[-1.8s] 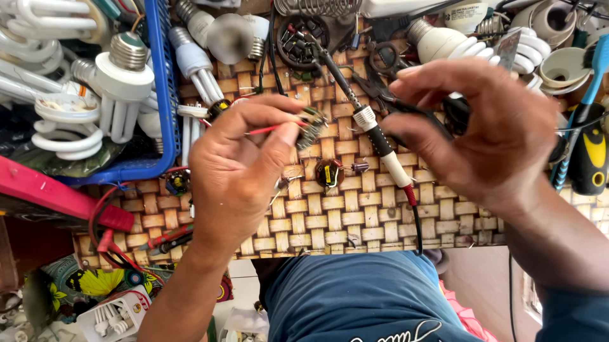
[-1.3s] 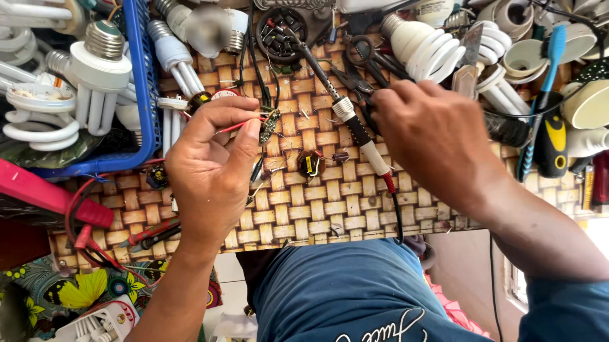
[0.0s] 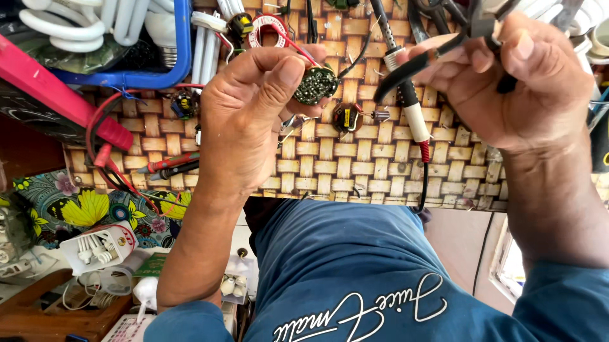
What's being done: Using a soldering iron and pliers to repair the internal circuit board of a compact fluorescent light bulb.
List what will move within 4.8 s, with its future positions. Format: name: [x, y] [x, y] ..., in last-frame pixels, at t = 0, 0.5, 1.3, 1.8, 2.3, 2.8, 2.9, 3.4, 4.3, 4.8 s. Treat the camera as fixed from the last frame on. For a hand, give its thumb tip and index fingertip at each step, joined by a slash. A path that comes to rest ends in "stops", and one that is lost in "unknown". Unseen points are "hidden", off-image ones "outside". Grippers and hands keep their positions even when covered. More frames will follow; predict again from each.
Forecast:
small round circuit board with orange transformer: [315, 85] [303, 85] [308, 85] [312, 76] [316, 68] [316, 72] [320, 72] [323, 76] [313, 74] [320, 78]
pliers with black and orange handles: [476, 33] [431, 56] [363, 102] [360, 99] [369, 95] [371, 103] [373, 105] [379, 109] [366, 102] [375, 114]
short red wire: [297, 49] [298, 52] [312, 99] [326, 95] [339, 84] [354, 72] [358, 73] [368, 77] [356, 79] [362, 88]
left hand: [296, 67]/[303, 66] [334, 94]/[314, 71] [318, 86]/[322, 64] [321, 83]/[338, 67] [325, 88]/[319, 46] [333, 85]/[329, 44] [334, 82]/[334, 46] [337, 87]/[342, 57] [329, 89]/[324, 51] [332, 94]/[337, 60]
right hand: [508, 50]/[486, 67] [414, 92]/[430, 84] [368, 115]/[390, 106] [363, 113]/[394, 110] [373, 110]/[402, 114] [371, 116]/[403, 123] [371, 121]/[400, 128] [382, 125]/[390, 153] [365, 119]/[391, 112] [379, 129]/[392, 151]

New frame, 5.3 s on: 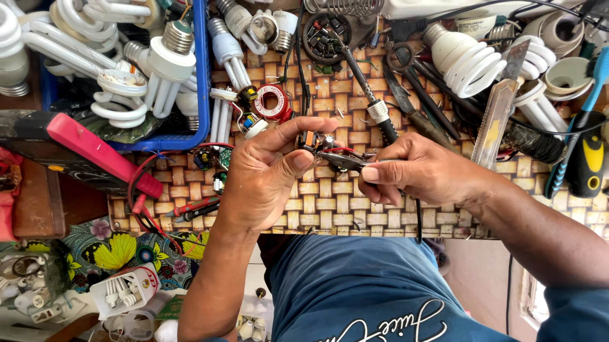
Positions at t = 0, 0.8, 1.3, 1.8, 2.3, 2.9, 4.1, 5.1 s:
small round circuit board with orange transformer: [310, 141] [254, 124] [237, 145] [208, 160] stops
pliers with black and orange handles: [352, 163] [356, 137] [320, 154] [280, 178] [302, 189] [337, 178] [335, 162] [333, 157]
short red wire: [341, 150] [349, 118] [312, 137] [271, 159] [288, 165] [312, 174] [306, 159] [305, 151]
left hand: [310, 156]/[322, 124] [246, 135]/[238, 111] [226, 161]/[221, 140] [195, 176]/[182, 166] [249, 185]/[273, 181] [315, 186]/[313, 172] [308, 167]/[307, 163] [298, 160]/[307, 155]
right hand: [364, 172]/[394, 201] [366, 149]/[384, 182] [334, 162]/[352, 187] [297, 180]/[311, 196] [331, 189]/[357, 217] [363, 183]/[383, 210] [345, 167]/[369, 171] [340, 165]/[352, 160]

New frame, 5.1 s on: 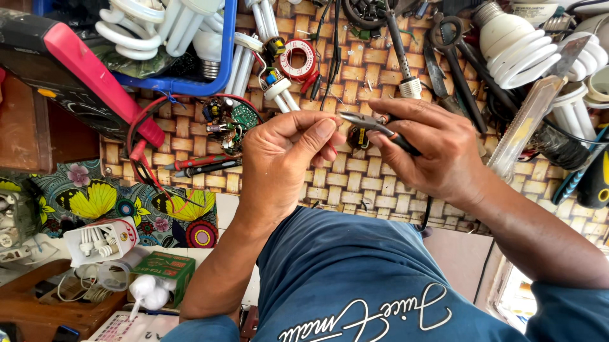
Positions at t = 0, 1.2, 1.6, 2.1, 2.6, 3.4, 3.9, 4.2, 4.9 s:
pliers with black and orange handles: [373, 124] [386, 114] [373, 128] [371, 128] [359, 103] [359, 118] stops
short red wire: [337, 115] hidden hidden [323, 151] [342, 130] [372, 96] hidden hidden hidden
knife with wooden handle: [442, 95] [442, 95] [442, 95] [442, 95] [442, 95] [487, 85] [390, 112] [382, 115] [411, 62]
left hand: [329, 124]/[337, 120] [334, 125]/[340, 128] [330, 125]/[338, 129] [330, 127]/[337, 134] [334, 118]/[333, 107] [370, 102]/[370, 90] [372, 114]/[376, 104] [369, 115]/[368, 107] [368, 114]/[364, 100]
right hand: [372, 136]/[383, 134] [388, 119]/[389, 136] [371, 141]/[388, 145] [373, 142]/[395, 146] [342, 140]/[360, 115] [486, 111]/[489, 79] [392, 125]/[387, 92] [384, 120]/[379, 90] [411, 95]/[405, 62]

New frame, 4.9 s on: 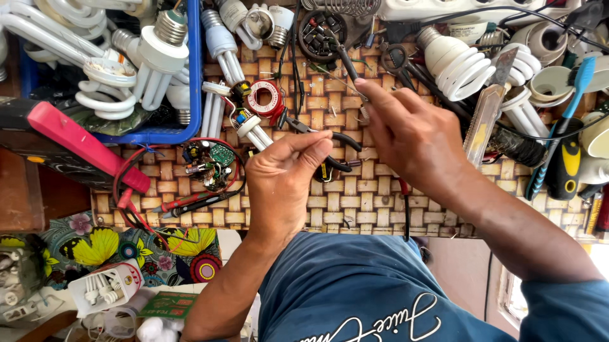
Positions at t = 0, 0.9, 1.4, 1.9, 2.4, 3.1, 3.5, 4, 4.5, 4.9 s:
short red wire: hidden hidden hidden hidden hidden hidden hidden [346, 147] [339, 159] [331, 173]
knife with wooden handle: [360, 92] [334, 139] [337, 139] [336, 135] [338, 130] [393, 89] [395, 102] [398, 118] stops
left hand: [327, 142]/[322, 130] [324, 142]/[322, 132] [326, 143]/[322, 132] [326, 138]/[326, 129] [332, 132]/[331, 123] [348, 135]/[342, 124] [341, 127]/[330, 116] [332, 149]/[332, 142] [333, 192]/[322, 163] [327, 184]/[322, 166]
right hand: [365, 120]/[353, 93] [341, 139]/[330, 118] [344, 141]/[338, 116] [346, 138]/[333, 118] [361, 131]/[342, 114] [396, 111]/[399, 77] [377, 133]/[376, 109] [350, 145]/[356, 142] [345, 158]/[345, 154] [338, 170]/[341, 167]

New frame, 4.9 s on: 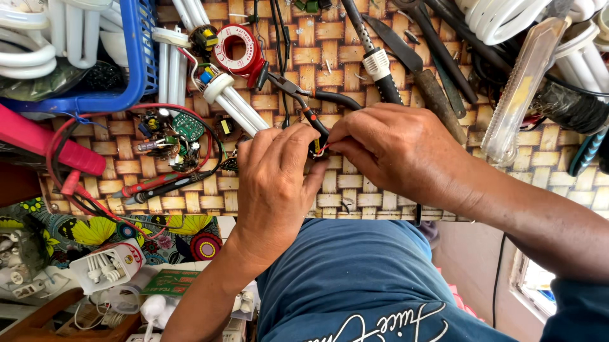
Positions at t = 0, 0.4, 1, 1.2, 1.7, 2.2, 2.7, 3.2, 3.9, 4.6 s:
short red wire: [325, 146] [321, 136] [329, 139] [324, 135] [325, 130] [314, 169] [337, 153] [348, 133] [326, 140] [321, 137]
round circuit board with yellow transformer and white wire: [316, 148] [293, 155] [294, 172] [287, 160] [286, 141] [284, 134] [295, 144] [290, 143] [288, 144] [299, 148]
left hand: [321, 159]/[314, 137] [296, 167]/[289, 136] [299, 181]/[286, 161] [299, 178]/[277, 146] [277, 166]/[281, 132] [292, 151]/[269, 122] [303, 159]/[276, 134] [295, 161]/[264, 140] [291, 166]/[259, 142] [300, 167]/[271, 142]
right hand: [335, 142]/[338, 138] [333, 137]/[337, 129] [335, 146]/[331, 139] [333, 142]/[332, 136] [332, 136]/[335, 126] [319, 180]/[319, 149] [339, 157]/[343, 148] [349, 141]/[362, 126] [341, 138]/[346, 128] [339, 138]/[344, 132]

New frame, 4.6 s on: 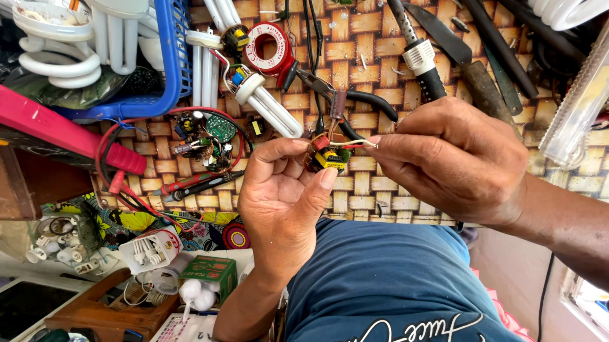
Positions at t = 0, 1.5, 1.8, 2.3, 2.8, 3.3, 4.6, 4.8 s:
short red wire: [352, 146] [353, 153] [354, 154] [352, 152] [349, 154] [349, 158] hidden hidden
round circuit board with yellow transformer and white wire: [328, 156] [332, 161] [332, 161] [333, 159] [338, 161] [338, 165] [330, 177] [337, 182]
left hand: [330, 176]/[300, 150] [337, 185]/[304, 169] [335, 182]/[311, 150] [336, 180]/[311, 150] [342, 182]/[316, 162] [347, 186]/[326, 182] [341, 200]/[333, 196] [346, 214]/[333, 197]
right hand: [371, 147]/[377, 141] [383, 172]/[368, 154] [381, 177]/[369, 156] [381, 174]/[363, 154] [367, 177]/[370, 158] [363, 171]/[361, 162] [368, 177]/[359, 169] [370, 171]/[365, 165]

